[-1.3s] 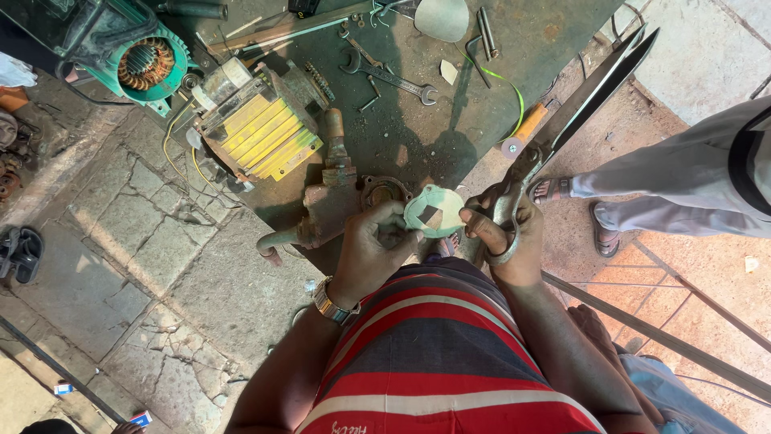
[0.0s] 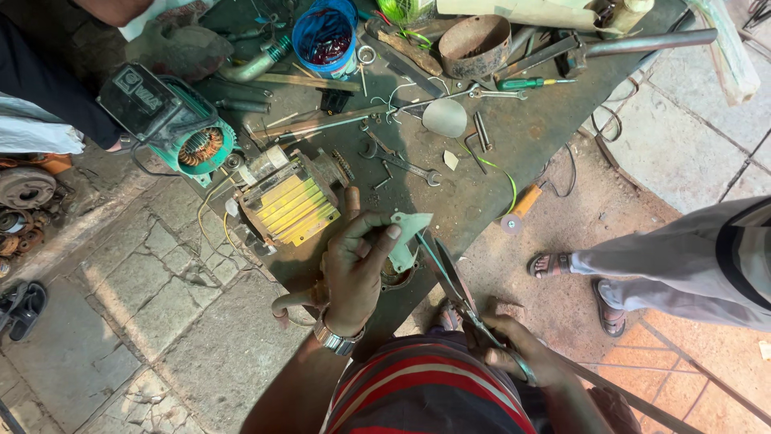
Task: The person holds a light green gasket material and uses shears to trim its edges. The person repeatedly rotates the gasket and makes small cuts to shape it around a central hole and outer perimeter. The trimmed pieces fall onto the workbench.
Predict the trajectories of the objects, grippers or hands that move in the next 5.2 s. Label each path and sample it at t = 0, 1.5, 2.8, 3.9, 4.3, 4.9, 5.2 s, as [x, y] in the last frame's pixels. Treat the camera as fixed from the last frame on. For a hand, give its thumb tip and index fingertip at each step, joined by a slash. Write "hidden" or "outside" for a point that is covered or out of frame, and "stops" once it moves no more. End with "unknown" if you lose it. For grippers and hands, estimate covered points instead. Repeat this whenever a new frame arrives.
light green gasket: [407, 239] [424, 264] [414, 268] stops
large metal shears: [465, 307] [466, 294] [459, 295] [452, 292] [448, 294] [454, 291] [455, 292]
left hand: [395, 229]/[399, 225] [427, 270]/[427, 259] [418, 266]/[407, 252] [414, 263]/[391, 225] [418, 264]/[378, 202] [413, 262]/[377, 198] [417, 262]/[381, 195]
right hand: [486, 359]/[472, 332] [480, 355]/[469, 310] [469, 344]/[468, 332] [454, 346]/[454, 339] [456, 355]/[448, 326] [460, 340]/[463, 336] [461, 343]/[465, 339]

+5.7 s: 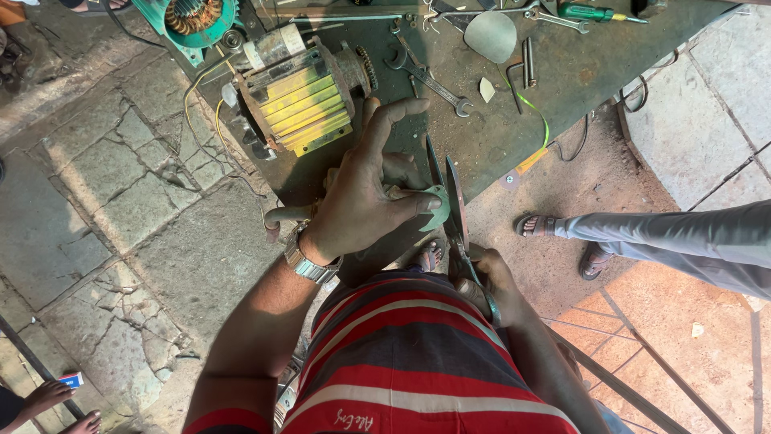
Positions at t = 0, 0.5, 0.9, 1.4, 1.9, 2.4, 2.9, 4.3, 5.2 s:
left hand: [438, 203]/[419, 104] [436, 204]/[417, 100] [434, 207]/[416, 112] [432, 213]/[401, 98] [430, 208]/[394, 100] [434, 206]/[406, 108] [434, 206]/[416, 101] [439, 201]/[413, 117] [436, 213]/[418, 113]
right hand: [459, 288]/[460, 276] [453, 285]/[455, 281] [463, 293]/[455, 282] [459, 295]/[448, 277] [456, 295]/[452, 265] [456, 296]/[455, 288] [457, 293]/[450, 251] [455, 283]/[450, 274] [452, 289]/[449, 279]

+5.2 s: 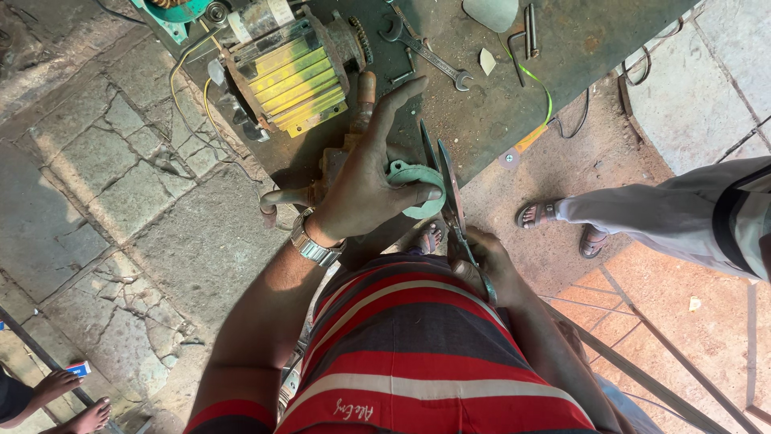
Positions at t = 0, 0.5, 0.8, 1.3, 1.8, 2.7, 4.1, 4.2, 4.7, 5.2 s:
left hand: [436, 192]/[416, 86] [439, 191]/[421, 86] [437, 194]/[421, 82] [440, 183]/[412, 88] [439, 191]/[413, 94] [433, 186]/[415, 91] [428, 178]/[408, 81] [431, 185]/[413, 83] [430, 191]/[418, 78] [431, 177]/[406, 74]
right hand: [453, 269]/[450, 259] [453, 276]/[447, 259] [453, 272]/[444, 252] [450, 268]/[444, 257] [452, 265]/[444, 255] [448, 265]/[443, 240] [447, 268]/[449, 263] stops

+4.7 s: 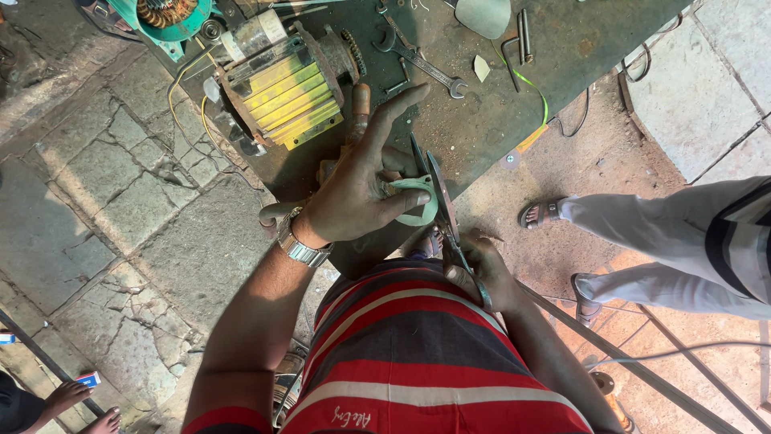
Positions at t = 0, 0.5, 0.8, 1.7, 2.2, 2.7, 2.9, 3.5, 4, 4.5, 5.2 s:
light green gasket: [413, 200] [413, 189] [412, 193] [384, 198] [302, 202] [289, 233] [281, 238] [283, 236] [294, 245] [305, 258] [369, 290]
large metal shears: [448, 224] [449, 218] [447, 220] [412, 237] [336, 250] [313, 274] [304, 276] [312, 276] [312, 282] [330, 293] [387, 315]
left hand: [427, 200]/[411, 90] [427, 187]/[400, 85] [428, 191]/[409, 81] [397, 203]/[400, 95] [318, 207]/[357, 107] [304, 241]/[369, 160] [300, 247]/[363, 179] [300, 248]/[385, 198] [308, 258]/[401, 217] [321, 274]/[422, 223] [385, 298]/[454, 220]
right hand: [446, 276]/[448, 269] [448, 273]/[450, 267] [445, 273]/[440, 258] [403, 292]/[400, 276] [298, 291]/[314, 286] [264, 303]/[287, 305] [249, 312]/[275, 304] [256, 295]/[276, 297] [264, 294]/[280, 303] [279, 316]/[302, 311] [349, 349]/[361, 338]

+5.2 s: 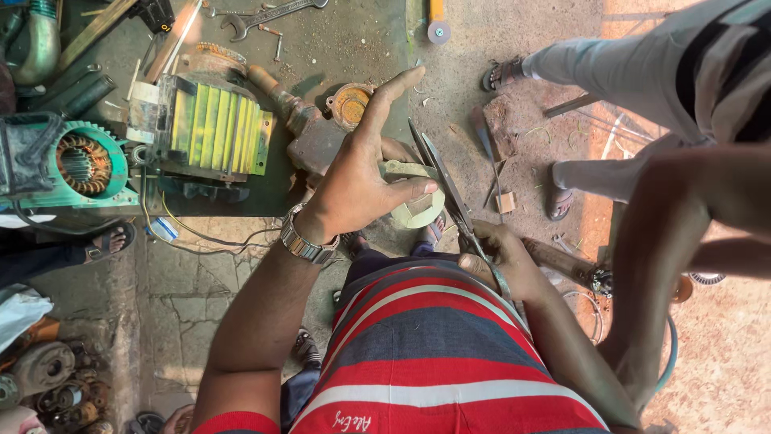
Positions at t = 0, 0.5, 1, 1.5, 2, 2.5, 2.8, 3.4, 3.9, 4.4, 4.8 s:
light green gasket: [413, 197] [383, 168] [335, 121] [330, 114] [317, 98] [268, 168] [254, 207] [259, 183] [259, 195] [293, 191] [294, 202]
large metal shears: [459, 215] [434, 184] [401, 125] [378, 83] [357, 62] [301, 133] [295, 175] [303, 171] [314, 197] [348, 199] [354, 206]
left hand: [433, 191]/[411, 73] [404, 157]/[354, 40] [341, 91]/outside [322, 88]/[189, 49] [305, 65]/[156, 63] [255, 149]/[115, 168] [236, 182]/[118, 194] [249, 161]/[153, 127] [265, 177]/[182, 108] [298, 173]/[233, 100] [301, 183]/[236, 111]
right hand: [457, 264]/[461, 252] [462, 236]/[440, 221] [445, 158]/[419, 151] [438, 81]/[423, 95] [410, 47]/[400, 57] [360, 116]/[344, 103] [356, 181]/[313, 157] [356, 214]/[344, 181] [333, 261]/[351, 228] [373, 259]/[352, 222] [373, 268]/[368, 231]

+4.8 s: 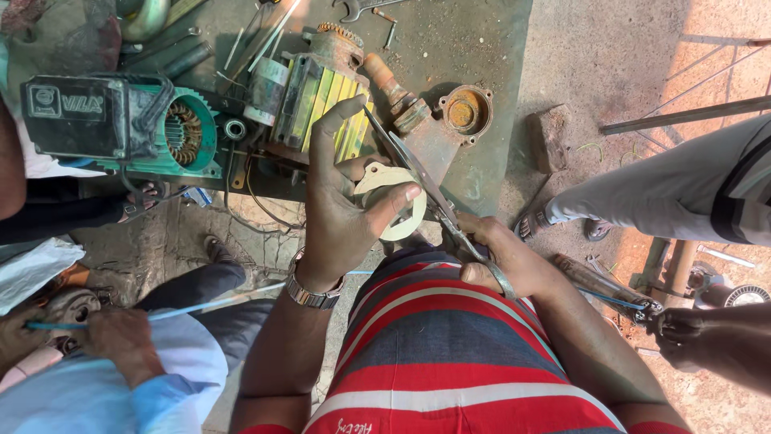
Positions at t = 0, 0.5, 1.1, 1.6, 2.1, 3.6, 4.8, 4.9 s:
light green gasket: [393, 201] [387, 197] [426, 168] [413, 140] [499, 55] outside stops
large metal shears: [442, 211] [443, 210] [452, 170] [456, 111] [475, 20] outside outside outside
thin grey metal strip: hidden hidden hidden hidden hidden [568, 18] outside outside
left hand: [412, 186]/[363, 103] [402, 184]/[341, 105] [430, 165]/[335, 147] [418, 124]/[330, 141] [486, 41]/[421, 124] [564, 66]/[538, 112] outside/[522, 20] outside/[522, 8]
right hand: [465, 281]/[446, 236] [456, 270]/[462, 244] [517, 197]/[502, 171] [525, 123]/[479, 121] outside/[511, 5] outside outside outside

